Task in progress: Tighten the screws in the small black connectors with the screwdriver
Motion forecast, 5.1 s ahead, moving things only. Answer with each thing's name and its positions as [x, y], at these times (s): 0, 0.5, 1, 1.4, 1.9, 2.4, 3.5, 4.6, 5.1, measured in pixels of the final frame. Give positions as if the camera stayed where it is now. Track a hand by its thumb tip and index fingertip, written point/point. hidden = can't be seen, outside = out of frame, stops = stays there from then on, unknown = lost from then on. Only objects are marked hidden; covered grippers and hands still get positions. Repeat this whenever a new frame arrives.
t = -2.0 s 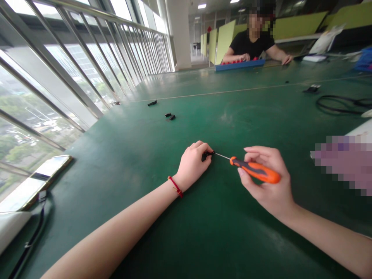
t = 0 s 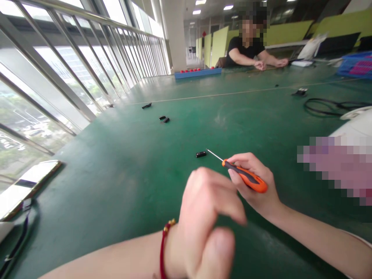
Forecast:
left hand: [214, 191]/[222, 195] [196, 158]/[199, 158] [202, 159]/[206, 153] [202, 159]/[203, 158] [201, 160]/[203, 160] stops
right hand: [229, 172]/[229, 166] [227, 171]/[227, 169] [232, 172]/[232, 171] [233, 173]/[232, 174] [231, 171]/[236, 158] [229, 172]/[231, 165] [228, 175]/[231, 162] [230, 174]/[233, 162] [227, 175]/[226, 170]

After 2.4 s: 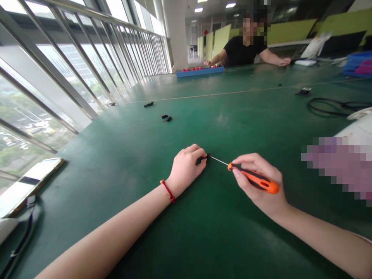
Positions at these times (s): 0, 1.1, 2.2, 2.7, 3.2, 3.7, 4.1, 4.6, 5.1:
orange and black screwdriver: [250, 176] [248, 177] [248, 176] [245, 178] [244, 169] [248, 172] [248, 175] [247, 178] [247, 168]

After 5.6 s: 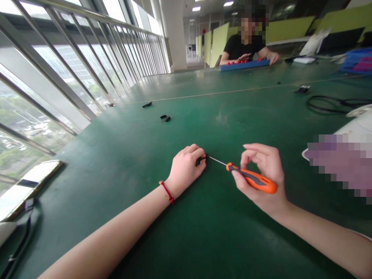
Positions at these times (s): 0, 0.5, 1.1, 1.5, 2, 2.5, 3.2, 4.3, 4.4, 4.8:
orange and black screwdriver: [248, 176] [247, 178] [249, 172] [248, 175] [246, 174] [248, 167] [247, 171] [239, 171] [238, 171] [234, 173]
small black connector: [203, 158] [203, 158] [203, 158] [202, 158] [202, 158] [202, 158] [199, 156] [201, 158] [201, 158] [190, 157]
left hand: [202, 160]/[204, 161] [202, 160]/[204, 161] [202, 160]/[204, 161] [202, 160]/[203, 161] [202, 160]/[203, 161] [202, 159]/[203, 161] [201, 156]/[203, 157] [204, 161]/[205, 161] [204, 161]/[205, 160] [194, 159]/[196, 159]
right hand: [233, 172]/[241, 153] [231, 172]/[234, 164] [235, 171]/[240, 156] [233, 171]/[237, 157] [233, 171]/[236, 161] [235, 170]/[244, 149] [231, 169]/[231, 163] [226, 171]/[225, 168] [226, 172]/[225, 168] [223, 175]/[222, 169]

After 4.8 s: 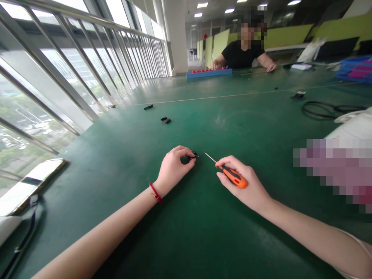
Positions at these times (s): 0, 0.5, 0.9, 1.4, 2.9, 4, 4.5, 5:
orange and black screwdriver: [230, 173] [229, 174] [228, 176] [228, 176] [229, 174] [243, 167] [240, 171] [239, 171]
small black connector: [189, 157] [76, 172] [79, 174] [80, 173] [82, 168] [196, 154] stops
left hand: [193, 159]/[195, 159] [83, 175]/[79, 176] [79, 174]/[75, 174] [78, 175]/[76, 176] [83, 171]/[81, 170] [197, 155]/[201, 154] stops
right hand: [220, 175]/[219, 169] [220, 178]/[217, 171] [219, 179]/[216, 171] [218, 180]/[216, 172] [220, 177]/[217, 171] [232, 166]/[232, 165] [229, 172]/[228, 170] [228, 172]/[227, 169]

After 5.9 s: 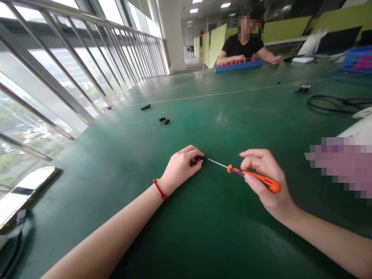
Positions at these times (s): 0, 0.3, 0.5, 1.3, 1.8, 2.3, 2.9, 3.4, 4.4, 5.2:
orange and black screwdriver: [251, 177] [251, 171] [250, 177] [249, 168] [249, 177] [250, 173] [250, 177] [249, 168] [248, 179] [249, 168]
right hand: [242, 173]/[243, 162] [240, 175]/[243, 159] [237, 176]/[238, 169] [240, 174]/[244, 161] [237, 176]/[240, 164] [238, 175]/[241, 165] [237, 175]/[239, 168] [240, 174]/[243, 161] [236, 176]/[237, 168] [241, 175]/[247, 155]

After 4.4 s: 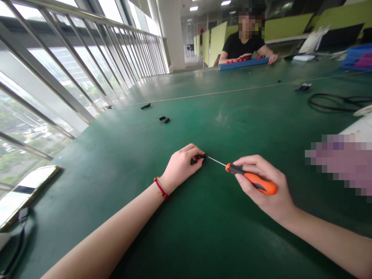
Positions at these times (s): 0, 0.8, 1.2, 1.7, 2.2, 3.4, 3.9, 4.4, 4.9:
orange and black screwdriver: [248, 177] [249, 166] [250, 163] [239, 170] [244, 169] [248, 172] [248, 175] [247, 176] [249, 167]
right hand: [237, 175]/[237, 166] [241, 173]/[247, 153] [241, 172]/[245, 157] [234, 175]/[234, 162] [233, 176]/[230, 170] [238, 172]/[237, 170] [238, 174]/[239, 163] [235, 174]/[236, 165] [241, 175]/[242, 161]

